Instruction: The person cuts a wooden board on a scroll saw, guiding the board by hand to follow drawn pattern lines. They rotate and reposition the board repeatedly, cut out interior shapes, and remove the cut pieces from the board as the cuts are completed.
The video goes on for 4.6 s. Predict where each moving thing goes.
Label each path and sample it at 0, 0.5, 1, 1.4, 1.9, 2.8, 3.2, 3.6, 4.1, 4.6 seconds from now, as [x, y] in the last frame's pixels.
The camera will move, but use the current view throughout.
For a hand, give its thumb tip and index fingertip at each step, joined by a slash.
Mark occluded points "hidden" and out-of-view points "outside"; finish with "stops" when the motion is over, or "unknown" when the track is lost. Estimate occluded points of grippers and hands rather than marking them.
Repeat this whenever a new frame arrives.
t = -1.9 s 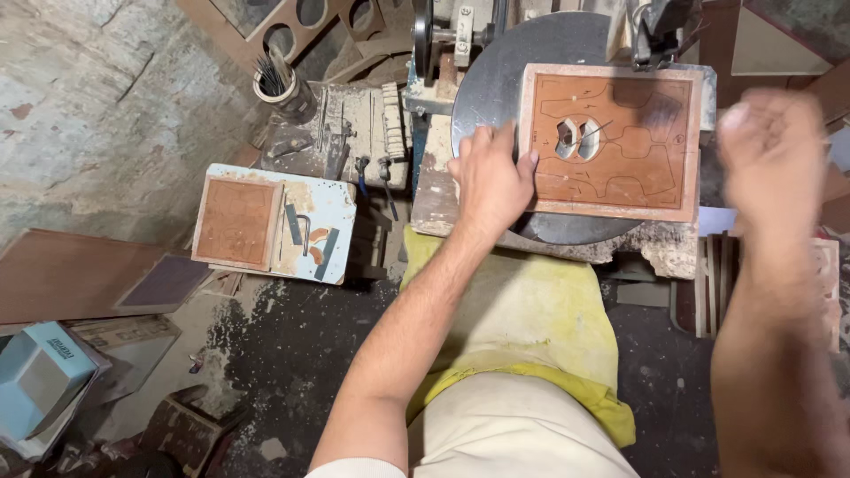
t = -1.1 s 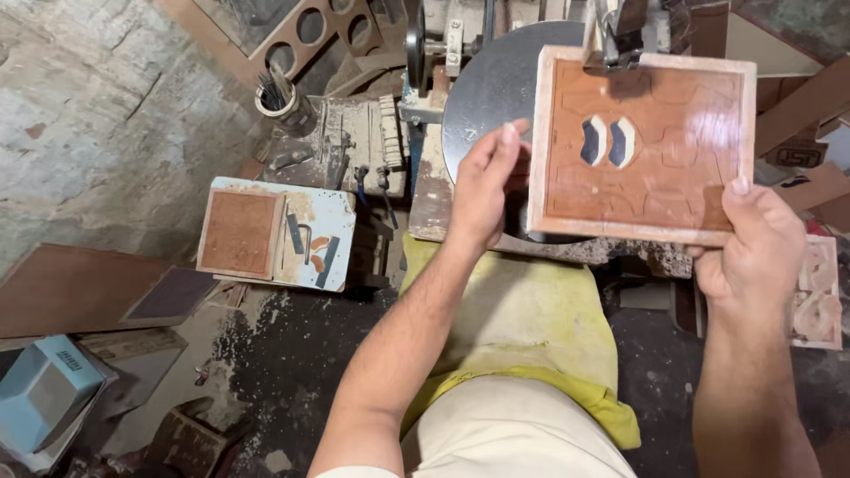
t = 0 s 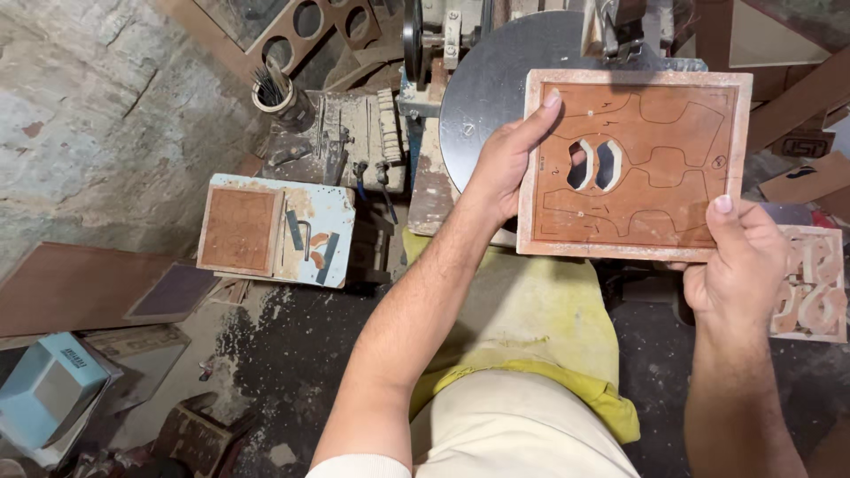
wooden pattern board with two curved cutouts: [635, 165] [622, 168] [600, 178] [600, 177] [599, 180] [602, 180] [580, 176] [525, 157] [519, 160] [514, 159]
left hand: [550, 98]/[580, 116] [547, 97]/[572, 120] [488, 104]/[482, 107] [592, 125]/[585, 67] [598, 125]/[596, 57] [567, 158]/[530, 100] [529, 143]/[521, 99] [538, 112]/[537, 71] [534, 125]/[531, 81] [524, 116]/[513, 66]
right hand: [727, 202]/[709, 212] [712, 198]/[699, 206] [667, 195]/[706, 187] outside [609, 142]/[614, 124] [674, 9]/[686, 2] outside [650, 145]/[663, 126] [689, 109]/[669, 108] [582, 123]/[601, 79]

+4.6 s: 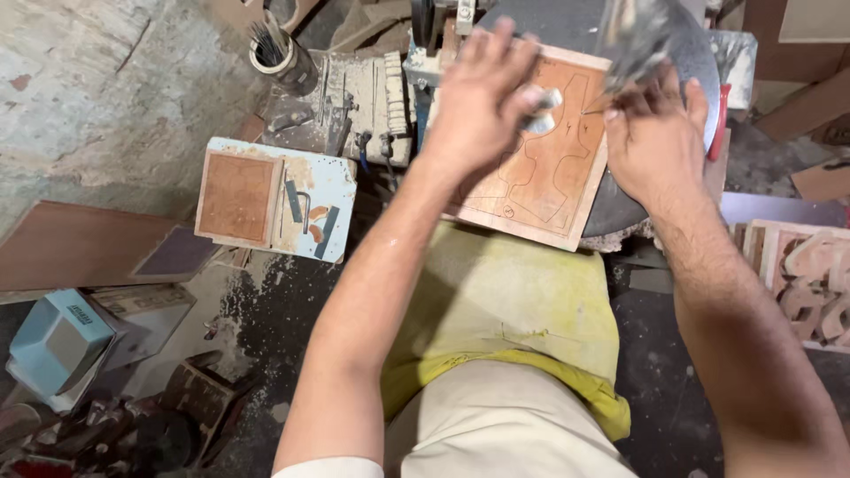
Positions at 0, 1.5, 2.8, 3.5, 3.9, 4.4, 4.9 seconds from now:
wooden pattern board with two curved cutouts: [526, 142] [531, 143] [534, 133] [539, 122] [537, 115] [538, 105] [540, 94]
left hand: [540, 94]/[533, 35] [468, 172]/[442, 134] [469, 155]/[441, 121] [468, 138]/[442, 105] [468, 126]/[444, 93] [474, 96]/[452, 64] [487, 93]/[442, 47]
right hand: [604, 106]/[631, 56] [617, 114]/[613, 104] [615, 121]/[615, 101] [615, 116]/[615, 94] [617, 114]/[623, 81] [618, 119]/[628, 86] [621, 118]/[646, 74]

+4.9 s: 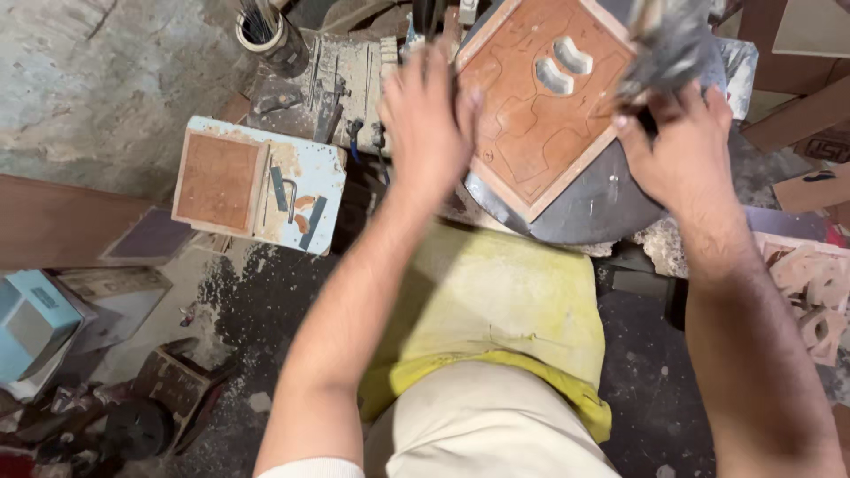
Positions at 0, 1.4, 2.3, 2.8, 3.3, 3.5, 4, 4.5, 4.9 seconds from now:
wooden pattern board with two curved cutouts: [542, 93] [567, 65] [587, 61] [587, 61] [582, 63] [582, 64] [563, 74] [517, 124] [519, 123]
left hand: [487, 88]/[443, 37] [540, 181]/[548, 90] [526, 172]/[560, 81] [525, 168]/[559, 81] [513, 174]/[549, 73] [529, 86]/[533, 6] [475, 53]/[458, 7] [441, 189]/[417, 191] [543, 97]/[562, 45]
right hand: [622, 123]/[649, 78] [618, 137]/[676, 102] [614, 151]/[678, 129] [565, 154]/[684, 123] [552, 149]/[681, 117] [554, 150]/[683, 111] [559, 156]/[664, 88] [593, 154]/[598, 110] [599, 143]/[599, 98]

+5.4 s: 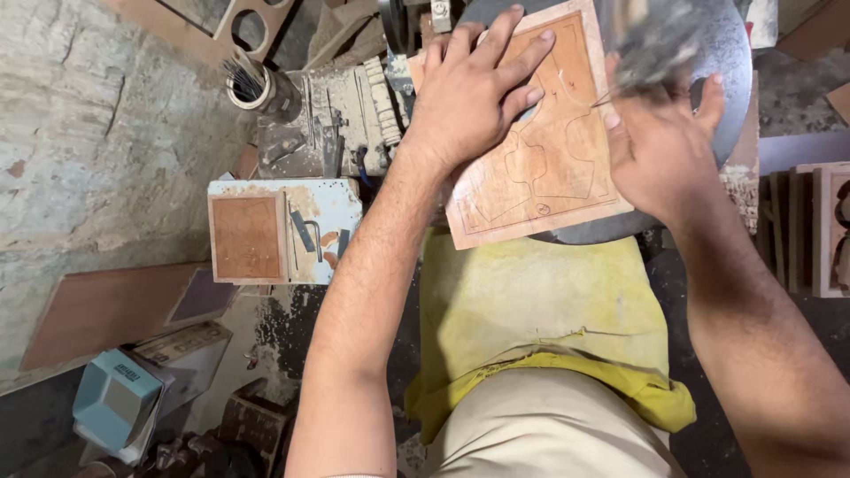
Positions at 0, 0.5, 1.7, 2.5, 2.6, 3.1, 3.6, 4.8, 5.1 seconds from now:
wooden pattern board with two curved cutouts: [521, 125] [523, 127] [579, 174] [592, 172] [592, 171] [593, 172] [590, 164] [590, 154] [580, 145]
left hand: [540, 94]/[549, 36] [533, 99]/[537, 41] [540, 176]/[497, 117] [551, 185]/[505, 130] [552, 185]/[504, 131] [552, 186]/[506, 135] [549, 172]/[505, 121] [545, 153]/[506, 103] [539, 144]/[508, 86]
right hand: [614, 119]/[601, 87] [619, 117]/[610, 89] [625, 99]/[611, 60] [634, 95]/[620, 88] [631, 90]/[622, 85] [610, 91]/[626, 63] [636, 82]/[638, 66] [634, 70]/[636, 59] [643, 84]/[634, 52]

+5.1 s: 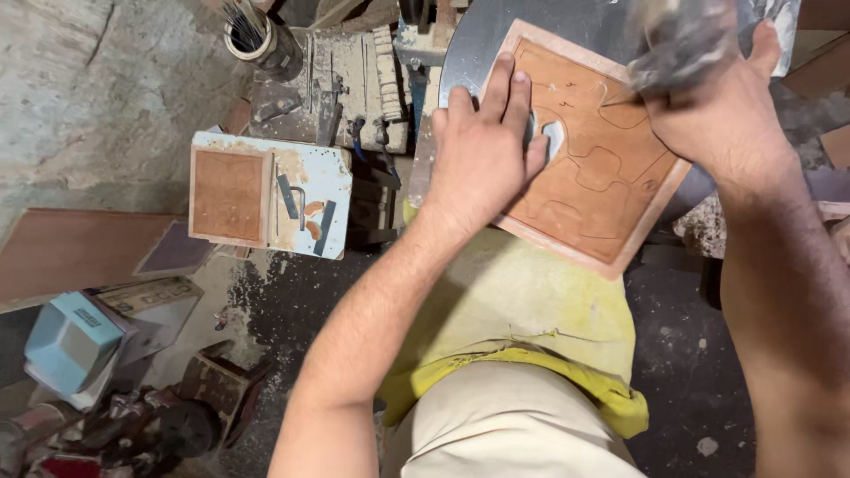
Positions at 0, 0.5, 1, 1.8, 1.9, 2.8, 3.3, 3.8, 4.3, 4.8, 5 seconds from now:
wooden pattern board with two curved cutouts: [580, 147] [564, 133] [558, 121] [549, 100] [551, 98] [549, 84] [552, 79] [555, 74] [557, 68] [566, 60] [567, 58]
left hand: [540, 140]/[518, 75] [535, 123]/[528, 50] [537, 103]/[546, 32] [552, 64]/[559, 9] [545, 71]/[540, 15] [564, 213]/[547, 123] [562, 211]/[549, 113] [562, 208]/[551, 109] [560, 203]/[553, 103] [551, 200]/[555, 95] [547, 196]/[555, 92]
right hand: [652, 94]/[648, 60] [654, 89]/[636, 80] [647, 94]/[621, 50] [654, 104]/[639, 87] [650, 106]/[644, 97] [658, 107]/[652, 83] [656, 104]/[645, 84] [656, 101]/[642, 90] [662, 97]/[648, 69] [644, 145]/[646, 76] [645, 172]/[649, 68]

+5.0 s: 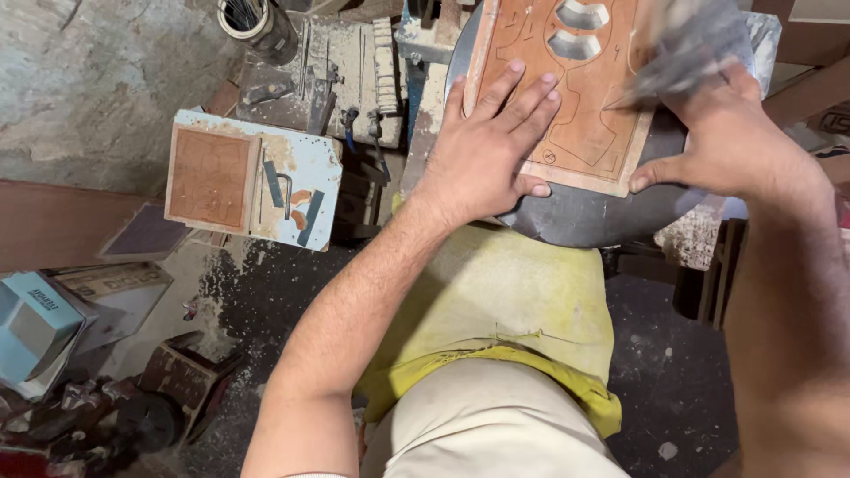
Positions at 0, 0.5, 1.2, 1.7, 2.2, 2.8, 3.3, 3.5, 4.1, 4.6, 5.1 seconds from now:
wooden pattern board with two curved cutouts: [567, 64] [580, 58] [598, 51] [611, 48] [631, 47] [640, 45] [644, 44] [644, 44] [647, 44] [639, 40] [600, 35]
left hand: [539, 198]/[554, 96] [533, 185]/[555, 87] [526, 158]/[556, 75] [521, 131]/[564, 63] [525, 102]/[570, 47] [528, 76]/[578, 32] [524, 77]/[582, 28] [526, 80]/[583, 27] [519, 85]/[581, 32] [512, 94]/[569, 34] [508, 133]/[529, 56]
right hand: [633, 181]/[643, 81] [622, 189]/[645, 82] [596, 192]/[655, 72] [579, 192]/[670, 81] [560, 183]/[688, 97] [557, 181]/[691, 105] [553, 175]/[687, 106] [550, 173]/[686, 104] [547, 170]/[681, 106] [544, 171]/[663, 95] [565, 179]/[660, 65]

